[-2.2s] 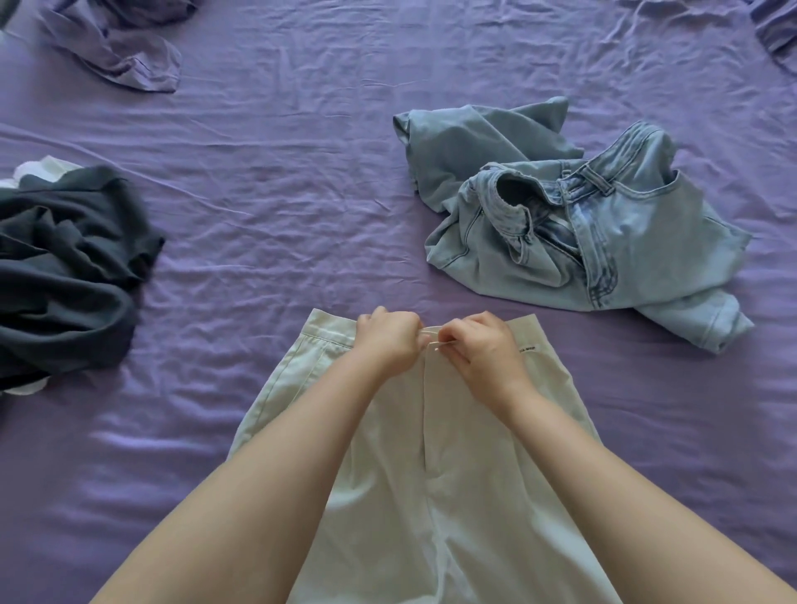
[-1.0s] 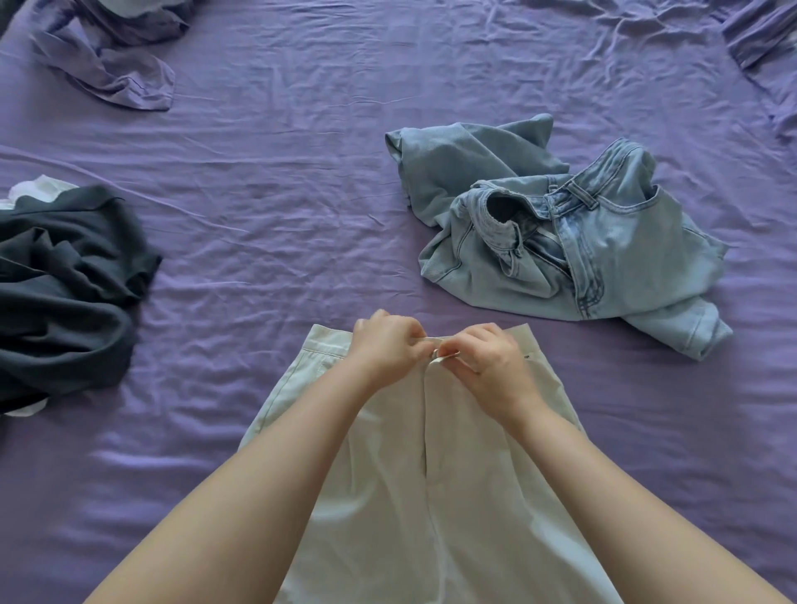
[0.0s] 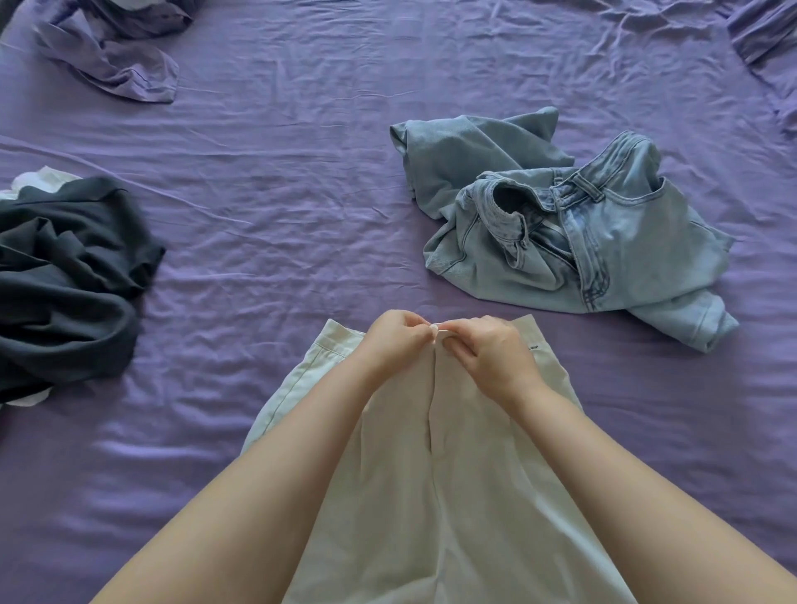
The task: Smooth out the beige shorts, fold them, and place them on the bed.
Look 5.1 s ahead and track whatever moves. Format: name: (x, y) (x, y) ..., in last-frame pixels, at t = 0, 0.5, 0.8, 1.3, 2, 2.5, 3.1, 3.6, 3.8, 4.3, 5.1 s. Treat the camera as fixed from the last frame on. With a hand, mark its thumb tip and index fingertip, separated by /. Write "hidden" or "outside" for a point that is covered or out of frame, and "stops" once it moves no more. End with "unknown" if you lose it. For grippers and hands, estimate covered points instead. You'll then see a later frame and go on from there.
beige shorts: (436, 488) (435, 490) (436, 490) (437, 484) (429, 464) (429, 468) (417, 499) (407, 536) (412, 531) (421, 508) (429, 508)
left hand: (441, 327)/(440, 338) (441, 326)/(444, 339) (455, 338)/(443, 350) (378, 325)/(351, 295) (407, 406)/(401, 370) (326, 544)/(336, 468) outside/(254, 559) outside outside/(222, 581) outside (536, 580)/(528, 522)
right hand: (446, 334)/(436, 325) (452, 342)/(440, 335) (448, 339)/(443, 340) (507, 332)/(518, 301) (414, 409)/(414, 358) (384, 535)/(387, 464) outside outside outside outside (654, 541)/(645, 536)

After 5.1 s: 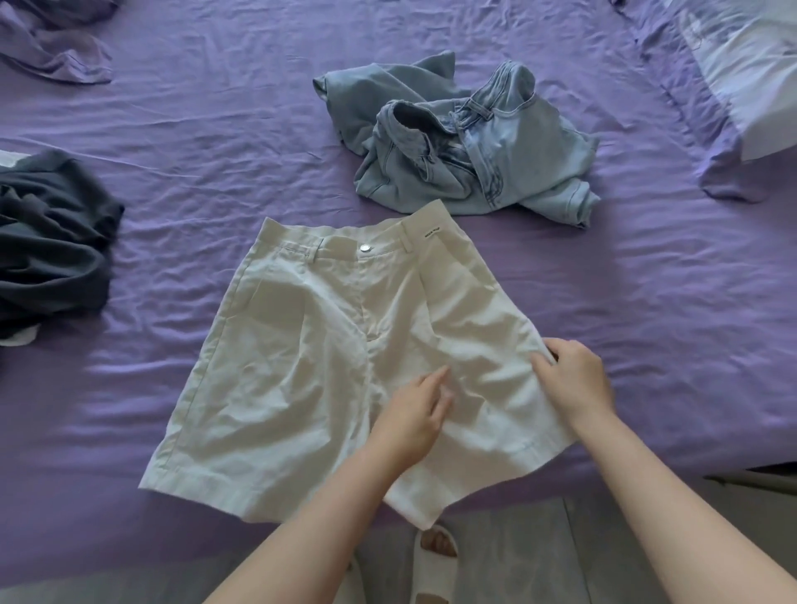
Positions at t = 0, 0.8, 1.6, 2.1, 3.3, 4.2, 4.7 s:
beige shorts: (371, 361) (293, 375) (252, 367) (271, 363) (251, 384) (268, 396) (284, 382)
left hand: (451, 388)/(447, 358) (271, 358)/(275, 366) (162, 403)/(163, 389) (208, 423)/(171, 353) (301, 436)/(324, 426) (345, 464)/(369, 461) (284, 482)/(277, 436)
right hand: (537, 351)/(534, 354) (335, 344)/(302, 305) (244, 264)/(220, 251) (285, 412)/(283, 372) (337, 464)/(349, 441) (421, 468)/(412, 457) (397, 451)/(408, 436)

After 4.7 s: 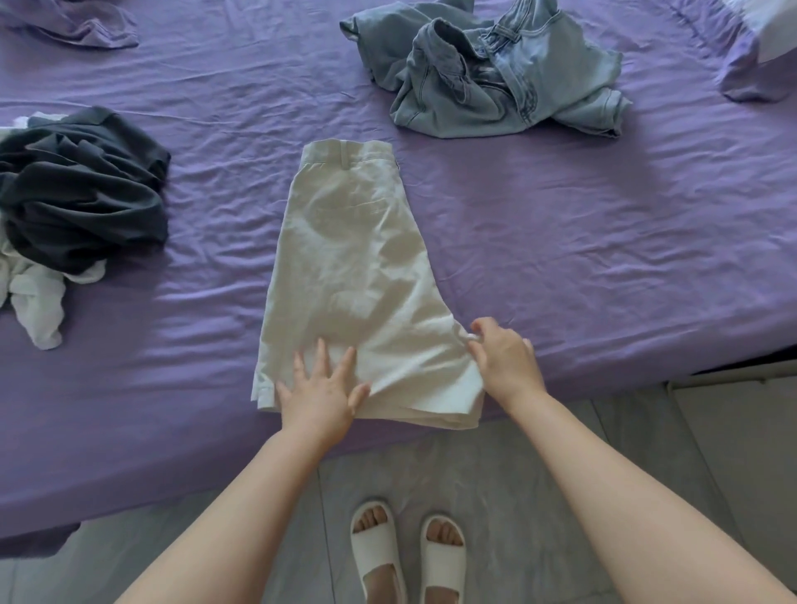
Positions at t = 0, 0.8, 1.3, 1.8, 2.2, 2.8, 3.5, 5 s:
beige shorts: (356, 286) (363, 288) (367, 281) (372, 320) (389, 298) (388, 297) (386, 303) (280, 158)
left hand: (365, 379)/(351, 342) (316, 411)/(333, 351) (327, 431)/(322, 398) (339, 406)/(321, 415) (317, 251)/(305, 256) (293, 203)/(305, 187) (349, 253)/(338, 223) (184, 117)/(158, 81)
right hand: (471, 340)/(477, 329) (431, 416)/(432, 408) (434, 392)/(418, 388) (452, 386)/(472, 394) (433, 211)/(432, 218) (405, 187)/(396, 172) (361, 245)/(359, 222) (311, 144)/(291, 110)

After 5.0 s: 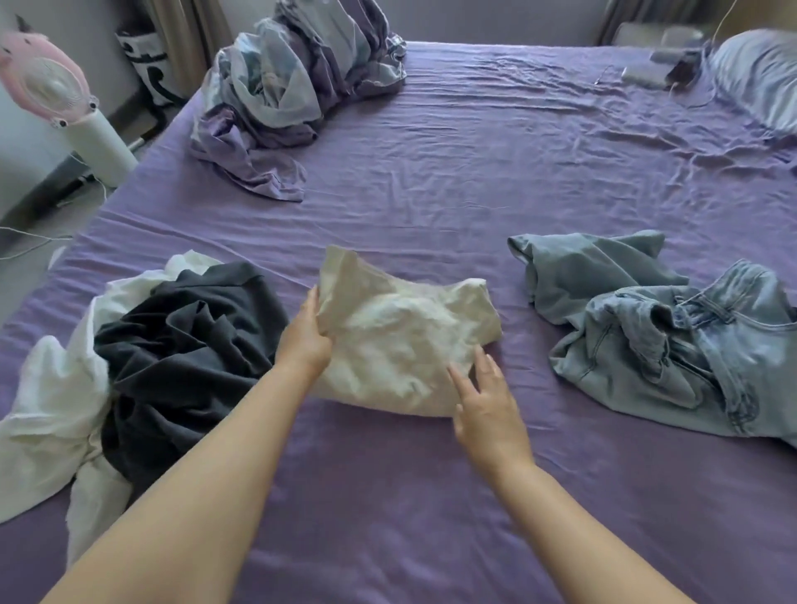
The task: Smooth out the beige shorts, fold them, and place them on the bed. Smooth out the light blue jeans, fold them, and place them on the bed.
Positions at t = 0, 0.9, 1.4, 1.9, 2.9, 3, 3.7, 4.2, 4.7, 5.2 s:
beige shorts: (401, 342) (387, 324) (537, 348) stops
light blue jeans: (673, 336) (673, 336) (673, 336) (684, 350) outside outside hidden outside (692, 521) (655, 525)
left hand: (333, 330)/(320, 285) (401, 364)/(396, 332) (554, 374)/(529, 344) (651, 330)/(654, 278) unknown
right hand: (464, 402)/(451, 353) (421, 412)/(419, 373) (641, 384)/(640, 342) (758, 340)/(756, 301) outside outside unknown

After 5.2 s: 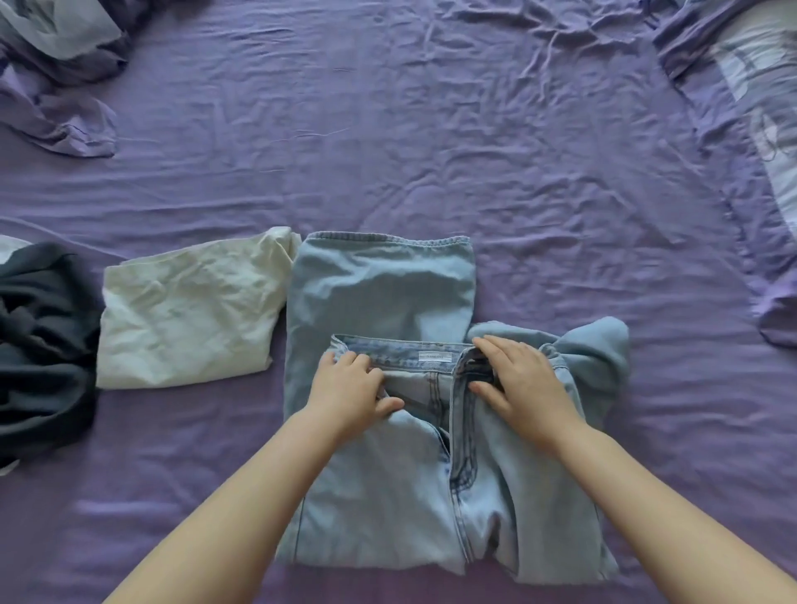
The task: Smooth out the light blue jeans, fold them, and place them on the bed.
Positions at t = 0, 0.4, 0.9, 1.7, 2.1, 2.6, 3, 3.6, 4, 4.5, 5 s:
left hand: (400, 396)/(375, 378) (381, 395)/(376, 379) (436, 355)/(431, 347) (453, 470)/(450, 449) (455, 457)/(452, 446) (449, 458)/(450, 450) (440, 447)/(443, 441) (443, 375)/(445, 374) (442, 366)/(428, 340) (446, 366)/(421, 373) (432, 369)/(424, 373)
right hand: (472, 383)/(476, 339) (491, 370)/(494, 362) (492, 354)/(491, 347) (458, 494)/(469, 450) (472, 492)/(473, 454) (472, 492)/(471, 455) (459, 499)/(459, 458) (458, 496)/(459, 460) (464, 458)/(447, 412) (460, 369)/(460, 348) (453, 366)/(456, 359)

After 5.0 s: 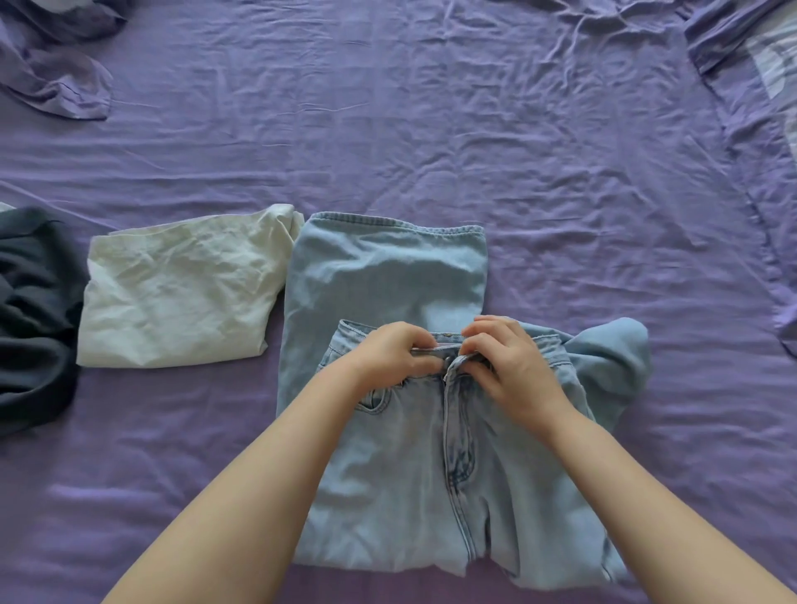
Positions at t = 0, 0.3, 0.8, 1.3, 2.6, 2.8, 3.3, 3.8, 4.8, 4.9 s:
light blue jeans: (442, 421) (442, 422) (442, 425) (445, 429) (448, 429) (448, 428) (446, 416) (455, 431) hidden hidden
left hand: (439, 364)/(431, 367) (463, 354)/(430, 362) (464, 364)/(453, 371) (471, 377)/(447, 382) (470, 384)/(457, 366) (461, 387)/(464, 369) (408, 382)/(403, 317) (460, 388)/(419, 368) unknown
right hand: (462, 362)/(466, 355) (458, 367)/(463, 358) (471, 359)/(470, 349) (473, 366)/(472, 354) (475, 370)/(477, 358) (479, 374)/(488, 344) (486, 373)/(498, 321) (482, 361)/(496, 347) unknown

